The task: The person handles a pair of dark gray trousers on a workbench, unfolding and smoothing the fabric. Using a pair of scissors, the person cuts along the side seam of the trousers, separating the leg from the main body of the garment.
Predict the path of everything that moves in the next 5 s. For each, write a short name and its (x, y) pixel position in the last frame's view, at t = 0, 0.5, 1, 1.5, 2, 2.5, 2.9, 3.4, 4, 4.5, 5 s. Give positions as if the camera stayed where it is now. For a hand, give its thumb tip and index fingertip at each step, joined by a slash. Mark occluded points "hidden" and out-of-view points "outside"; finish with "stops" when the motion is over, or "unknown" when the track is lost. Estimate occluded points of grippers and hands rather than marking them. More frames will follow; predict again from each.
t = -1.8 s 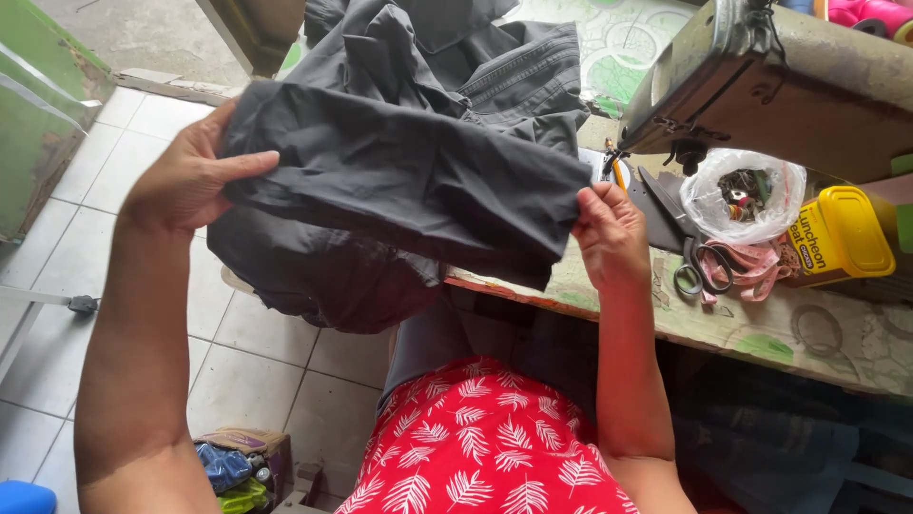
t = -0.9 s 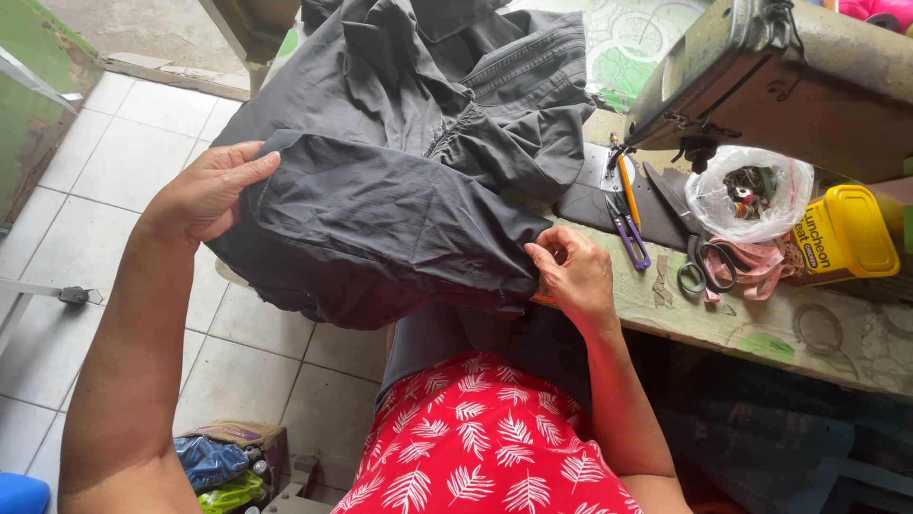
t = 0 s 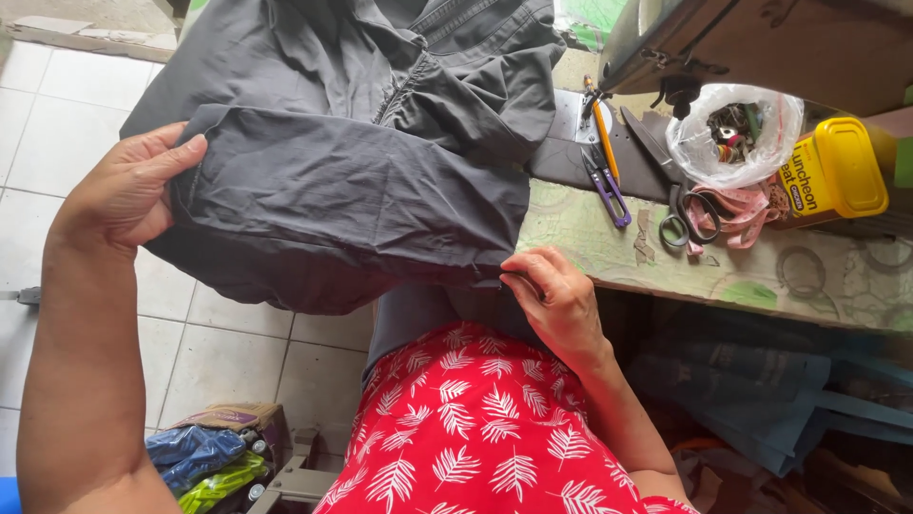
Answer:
dark gray trouser leg: (354, 193) (356, 192) (351, 209) (353, 208) (336, 184) (380, 179) (383, 178) (375, 170) (372, 171) (371, 176) (362, 181)
left hand: (204, 138)/(229, 134) (217, 151)/(232, 120) (209, 154)/(232, 129) (211, 131)/(214, 110) (145, 49)/(186, 1) (296, 16)/(283, 2) (259, 18)/outside (243, 71)/(210, 30) (280, 170)/(251, 137) (358, 286)/(355, 290) (334, 295)/(335, 294)
right hand: (505, 275)/(507, 267) (500, 284)/(504, 280) (480, 305)/(478, 290) (488, 281)/(475, 257) (498, 296)/(507, 258) (492, 286)/(498, 301) (486, 291)/(485, 282) (471, 296)/(464, 277) (470, 308)/(453, 287) (463, 300)/(449, 300) (481, 304)/(464, 284)

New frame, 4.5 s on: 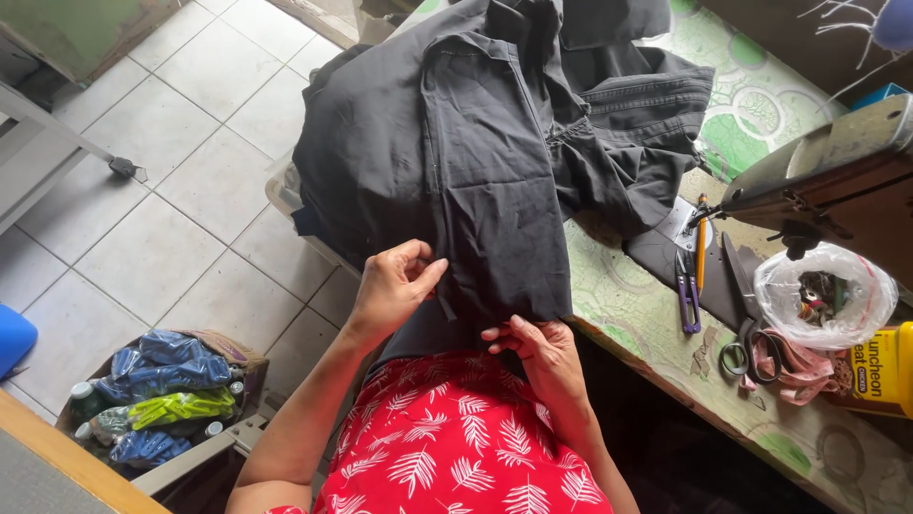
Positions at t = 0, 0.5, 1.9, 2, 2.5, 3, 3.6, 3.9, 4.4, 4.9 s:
dark gray trouser leg: (495, 183) (487, 183) (485, 179) (482, 180) (466, 174) (481, 181) (486, 188) (486, 188) (487, 184) (491, 181)
large black-handled scissors: (747, 317) (747, 317) (747, 317) (747, 317) (747, 317) (747, 320) (615, 403) (570, 418) (555, 394) (548, 376)
left hand: (443, 265)/(437, 267) (420, 263)/(419, 263) (484, 309)/(491, 310) (481, 307)/(488, 309) (490, 308)/(492, 310) (483, 314)/(482, 313) (517, 325)/(518, 311) (520, 321)/(520, 316) (520, 326)/(514, 315) (529, 327)/(521, 325)
right hand: (516, 323)/(502, 318) (532, 334)/(524, 310) (515, 344)/(521, 313) (515, 349)/(530, 311) (769, 387)/(775, 364) (747, 356)/(751, 353) (597, 450)/(598, 448) (585, 473)/(572, 476) (558, 433)/(556, 443) (548, 420)/(549, 432)

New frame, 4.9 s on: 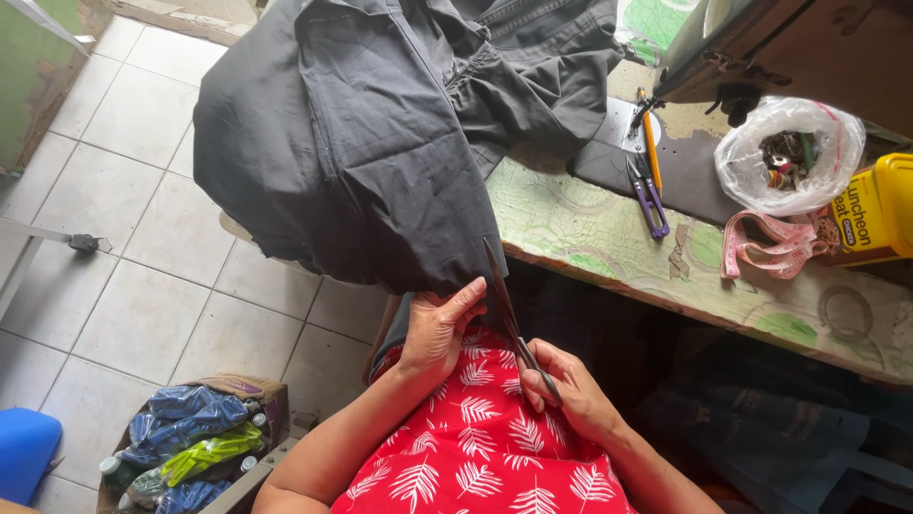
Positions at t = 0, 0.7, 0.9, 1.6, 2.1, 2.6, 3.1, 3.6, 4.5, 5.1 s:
large black-handled scissors: (514, 328) (511, 323) (510, 322) (508, 321) (506, 323) (501, 317) (493, 297) (481, 273) (473, 248) (461, 224)
left hand: (483, 284)/(475, 285) (484, 284)/(477, 287) (483, 284)/(476, 285) (483, 286)/(475, 290) (483, 286)/(477, 290) (481, 285)/(474, 291) (479, 284)/(465, 301) (475, 286)/(462, 300) (473, 291)/(462, 308) (470, 287)/(460, 294)
right hand: (522, 372)/(531, 383) (521, 367)/(530, 380) (519, 366)/(527, 378) (517, 364)/(524, 377) (511, 370)/(520, 377) (507, 365)/(517, 375) (498, 350)/(511, 357) (489, 324)/(500, 332) (478, 304)/(493, 311) (469, 281)/(486, 292)

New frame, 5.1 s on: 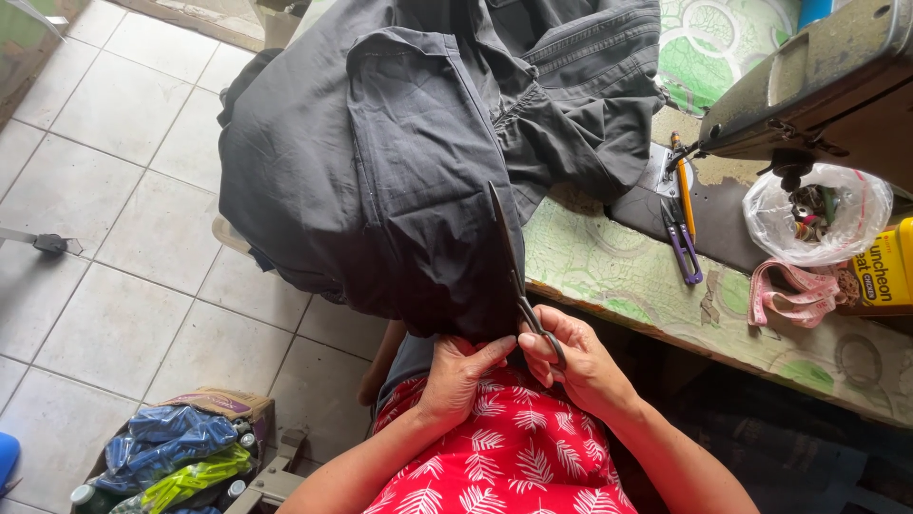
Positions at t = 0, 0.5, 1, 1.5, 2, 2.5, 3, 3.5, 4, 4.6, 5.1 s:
large black-handled scissors: (516, 280) (506, 260) (499, 241) (496, 231) (492, 220) (490, 197) (482, 174) (480, 153) (484, 161) (471, 131) (472, 110)
left hand: (513, 337)/(503, 345) (509, 344)/(504, 347) (509, 347)/(513, 331) (509, 349)/(499, 339) (506, 350)/(494, 359) (506, 352)/(498, 325) (501, 352)/(492, 349) (502, 354)/(491, 363) (503, 356)/(495, 355) (503, 356)/(490, 352) (506, 359)/(495, 360)
right hand: (522, 339)/(536, 348) (516, 310)/(529, 325) (514, 285)/(516, 307) (508, 272)/(524, 297) (496, 270)/(517, 276) (494, 247)/(519, 254) (487, 217)/(517, 229) (485, 175)/(496, 209) (497, 182)/(503, 218) (478, 145)/(487, 184) (478, 128)/(484, 162)

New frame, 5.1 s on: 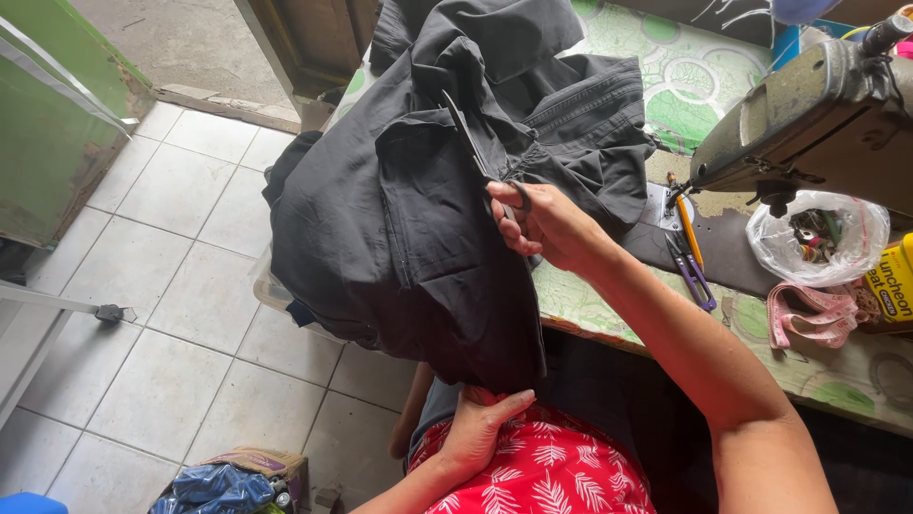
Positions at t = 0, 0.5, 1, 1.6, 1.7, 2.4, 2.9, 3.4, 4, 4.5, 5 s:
dark gray trouser leg: (459, 254) (462, 259) (422, 232) (464, 235) (463, 235) (478, 243) (491, 239) (478, 231) (496, 236) stops
large black-handled scissors: (484, 173) (492, 175) (598, 219) (604, 366) (605, 367) (603, 352) (630, 353) (624, 346) (621, 367) (614, 350) (620, 338)
left hand: (532, 392)/(523, 395) (533, 399)/(523, 400) (359, 317)/(354, 266) (325, 270)/(321, 259) (320, 274)/(312, 263) (549, 331)/(539, 298) (568, 314)/(552, 294) (568, 277)/(567, 277) (594, 244)/(605, 250) (582, 252)/(589, 251) (579, 263)/(586, 263)
right hand: (490, 187)/(497, 214) (493, 191)/(505, 210) (618, 247)/(610, 267) (624, 405)/(615, 421) (626, 405)/(613, 420) (615, 391)/(606, 404) (658, 397)/(631, 411) (641, 390)/(620, 400) (637, 430)/(621, 433) (602, 398)/(593, 402) (611, 382)/(603, 393)

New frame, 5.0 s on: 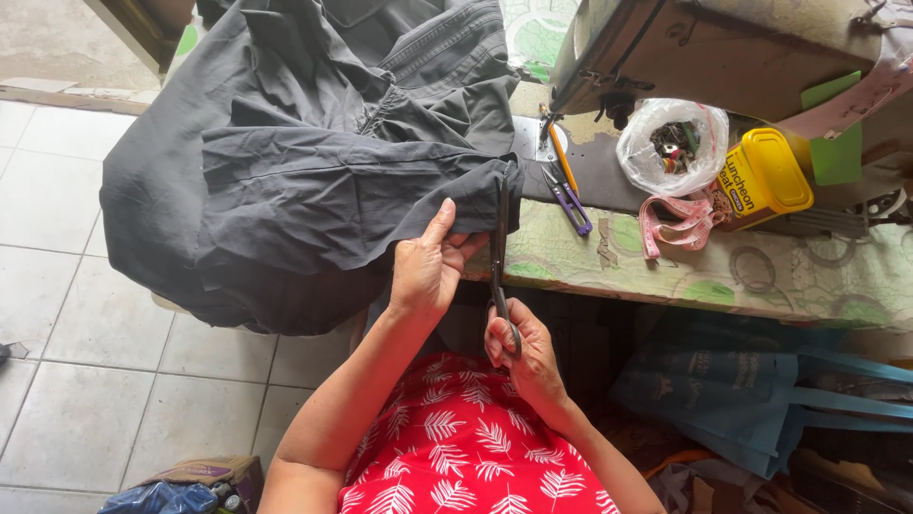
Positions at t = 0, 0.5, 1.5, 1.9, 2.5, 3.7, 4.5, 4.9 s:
dark gray trouser leg: (357, 190) (359, 193) (369, 204) (368, 204) (369, 207) (421, 113) (377, 205) (378, 208)
large black-handled scissors: (498, 274) (500, 280) (510, 280) (512, 284) (516, 270) (548, 298) (496, 336) (503, 335)
left hand: (450, 206)/(459, 206) (454, 216)/(455, 238) (480, 249)/(463, 232) (485, 252)/(458, 224) (485, 266)/(461, 239) outside (423, 328)/(410, 339) (422, 319)/(420, 302)
right hand: (493, 318)/(489, 330) (498, 330)/(506, 343) (518, 320)/(502, 333) (511, 328)/(509, 336) (521, 309)/(515, 321) (539, 359)/(547, 371) (524, 374)/(527, 385) (532, 370)/(526, 379)

